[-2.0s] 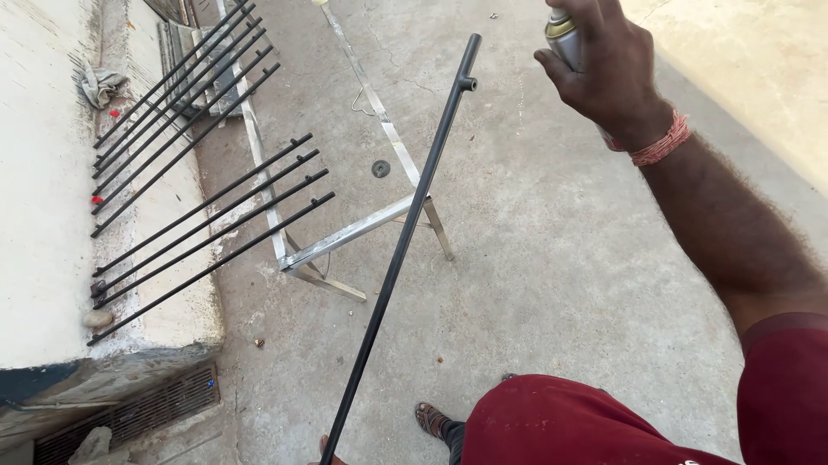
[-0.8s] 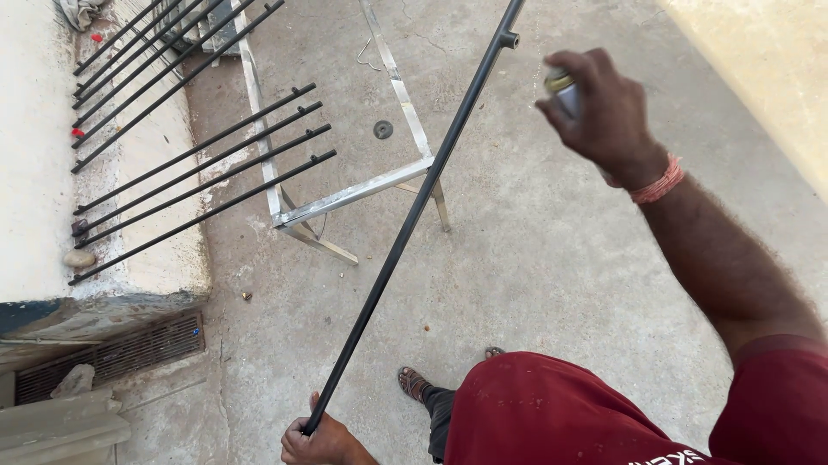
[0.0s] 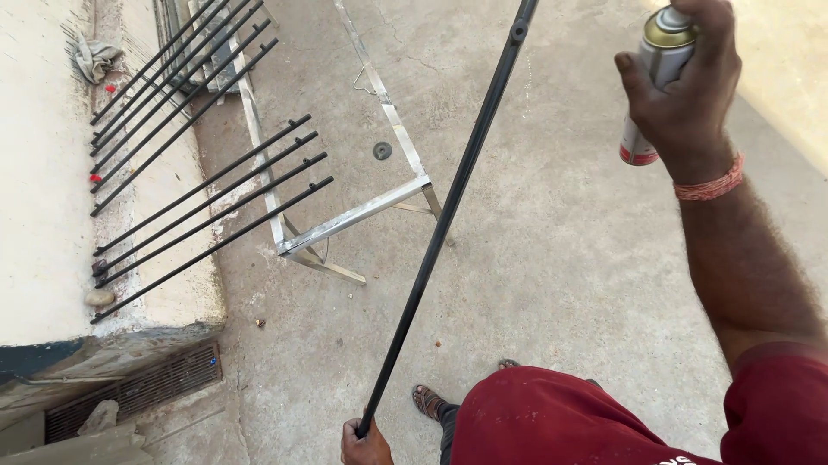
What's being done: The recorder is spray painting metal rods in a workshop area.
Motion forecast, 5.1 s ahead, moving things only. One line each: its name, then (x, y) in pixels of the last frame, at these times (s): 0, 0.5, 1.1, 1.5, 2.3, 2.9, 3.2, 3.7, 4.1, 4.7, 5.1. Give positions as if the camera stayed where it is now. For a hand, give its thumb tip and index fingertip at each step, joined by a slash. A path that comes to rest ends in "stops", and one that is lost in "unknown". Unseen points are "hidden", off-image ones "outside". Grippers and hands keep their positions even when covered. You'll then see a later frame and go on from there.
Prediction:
black metal rod: (440, 232) (447, 268) (449, 293) (455, 291) (457, 289) (462, 254) (469, 247) (469, 245) (480, 270) (470, 307) (471, 321)
spray paint can: (656, 85) (656, 119) (582, 180) (555, 312) (554, 308) (674, 78) (591, 185) (583, 232) (577, 264) (652, 160) (559, 319)
left hand: (368, 407)/(364, 429) (416, 390)/(415, 406) (424, 402)/(422, 419) (423, 404)/(419, 427) (424, 408)/(415, 418) (421, 409)/(412, 424) (420, 407)/(409, 422) (419, 409)/(408, 426) (426, 411)/(413, 426) (431, 416)/(418, 430) (441, 407)/(427, 421)
right hand: (621, 71)/(668, 32) (630, 67)/(652, 46) (552, 191)/(561, 161) (512, 335)/(485, 321) (506, 333)/(478, 320) (584, 75)/(602, 36) (541, 201)/(519, 173) unknown

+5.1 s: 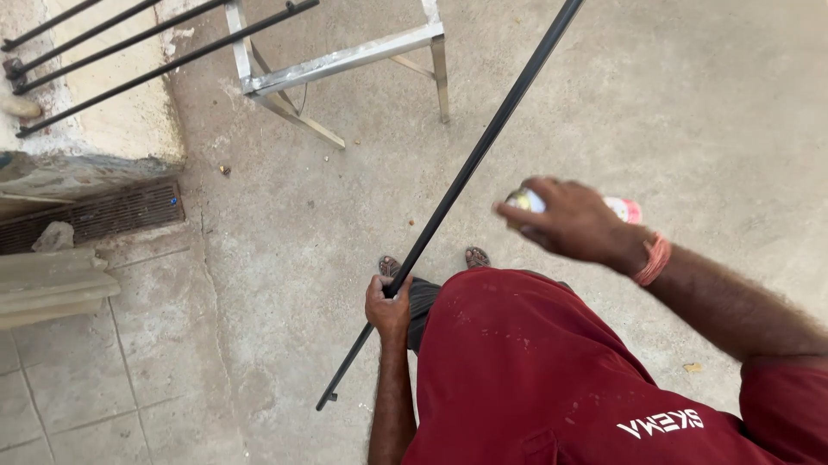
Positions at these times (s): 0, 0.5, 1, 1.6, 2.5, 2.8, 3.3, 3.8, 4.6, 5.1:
black metal rod: (453, 194) (442, 211) (437, 221) (431, 197) (363, 133) (357, 119) (371, 99) (362, 48) outside outside
spray paint can: (567, 207) (529, 237) (635, 115) (590, 188) (541, 171) (488, 22) (470, 64) (488, 155) (529, 5) outside
left hand: (409, 276)/(393, 287) (421, 267)/(407, 275) (426, 264)/(415, 274) (434, 224)/(426, 228) (397, 209)/(401, 219) (403, 232)/(408, 247) (409, 234)/(411, 249) (402, 225)/(406, 236) (396, 217)/(398, 230) (396, 213)/(389, 239)
right hand: (521, 217)/(503, 195) (487, 252)/(469, 236) (599, 100)/(623, 73) (549, 191)/(579, 162) (508, 172)/(532, 128) (427, 46)/outside (419, 88)/(389, 53) (438, 188)/(379, 205) outside outside

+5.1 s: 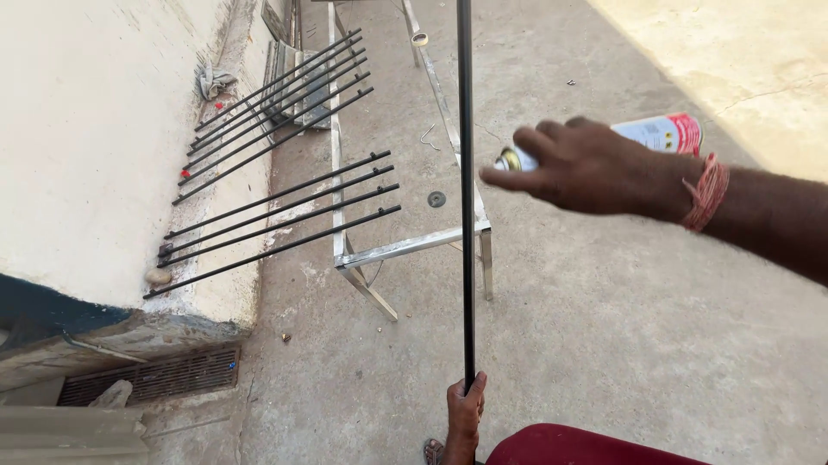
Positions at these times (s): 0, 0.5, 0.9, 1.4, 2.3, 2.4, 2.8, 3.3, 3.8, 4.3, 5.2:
black metal rod: (467, 194) (437, 202) (387, 254) (389, 230) (356, 213) (353, 215) (328, 210) (332, 205) (341, 217) stops
spray paint can: (602, 145) (599, 262) (597, 325) (671, 353) (609, 255) (606, 252) (598, 243) (582, 243) (552, 242) (560, 250) (547, 250)
left hand: (483, 373)/(476, 398) (459, 371)/(457, 394) (408, 318)/(421, 326) (419, 237)/(428, 244) (376, 205)/(380, 217) (367, 203)/(373, 214) (339, 198)/(348, 206) (342, 195)/(351, 203) (376, 202)/(384, 203) (383, 203)/(389, 210) (383, 201)/(387, 206)

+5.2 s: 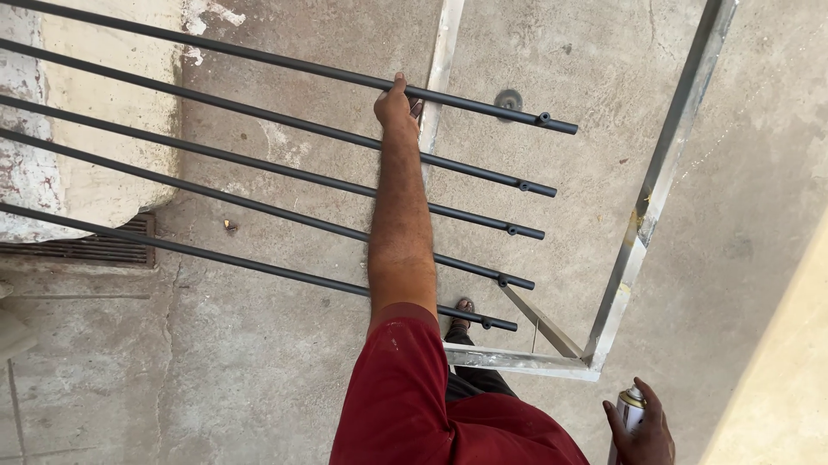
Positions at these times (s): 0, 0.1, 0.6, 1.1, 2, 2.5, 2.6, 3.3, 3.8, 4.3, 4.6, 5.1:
black metal rod: (310, 68) (320, 67) (335, 74) (331, 72) (329, 70) (332, 67) (332, 68) (326, 75) (322, 80) (318, 80) (321, 77) (325, 81)
spray paint can: (627, 420) (626, 420) (631, 415) (639, 412) (642, 408) (642, 406) (643, 406) (641, 407) stops
left hand: (400, 74)/(403, 83) (403, 76)/(407, 84) (406, 85)/(385, 86) (403, 79)/(392, 80) (396, 72)/(387, 74) (390, 66)/(383, 70) (388, 65)/(381, 70) (388, 77)/(380, 81) (391, 85)/(380, 88) stops

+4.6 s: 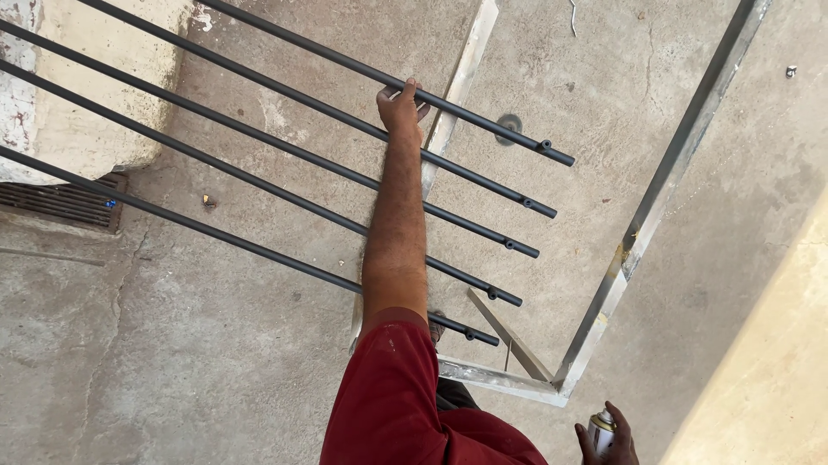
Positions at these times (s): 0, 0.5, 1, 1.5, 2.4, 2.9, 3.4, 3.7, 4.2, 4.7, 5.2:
black metal rod: (347, 62) (350, 67) (350, 66) (350, 64) (362, 62) (360, 61) (361, 59) (364, 60) (365, 62) (371, 62) outside
left hand: (411, 83)/(398, 84) (411, 88)/(401, 87) (413, 88)/(395, 88) (412, 85)/(393, 85) (412, 80)/(402, 75) (414, 77)/(407, 76) (410, 74)/(402, 76) (412, 73)/(403, 75) (411, 73)/(400, 76) (403, 65)/(375, 81) (441, 165)/(403, 151)
right hand: (579, 427)/(615, 405) (580, 426)/(614, 404) (579, 425)/(614, 404) (578, 424)/(614, 404) (577, 426)/(613, 405) (577, 425)/(613, 405) (578, 425)/(613, 404) (578, 426)/(613, 405) (579, 425)/(615, 404) (583, 424)/(617, 402) (572, 415)/(605, 391)

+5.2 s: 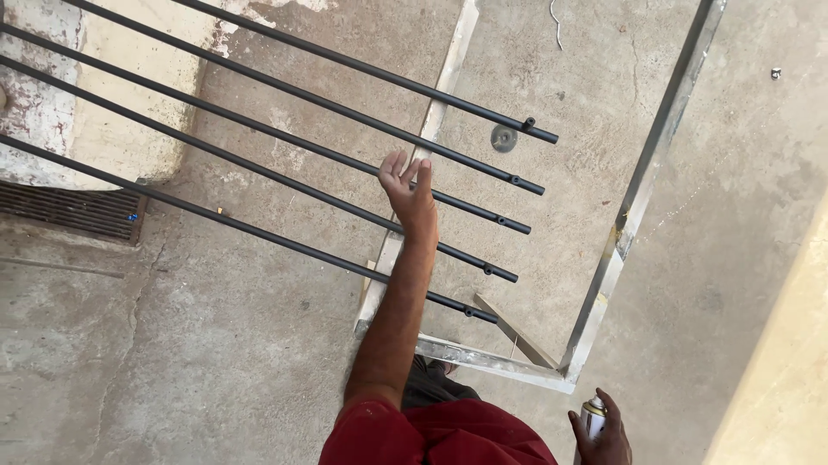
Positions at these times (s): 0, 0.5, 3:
spray paint can: (590, 426) outside (781, 217)
left hand: (427, 162)/(394, 153) (534, 292)/(518, 271) (689, 116)/(684, 119)
right hand: (572, 418)/(605, 393) outside (774, 208)/(784, 194)

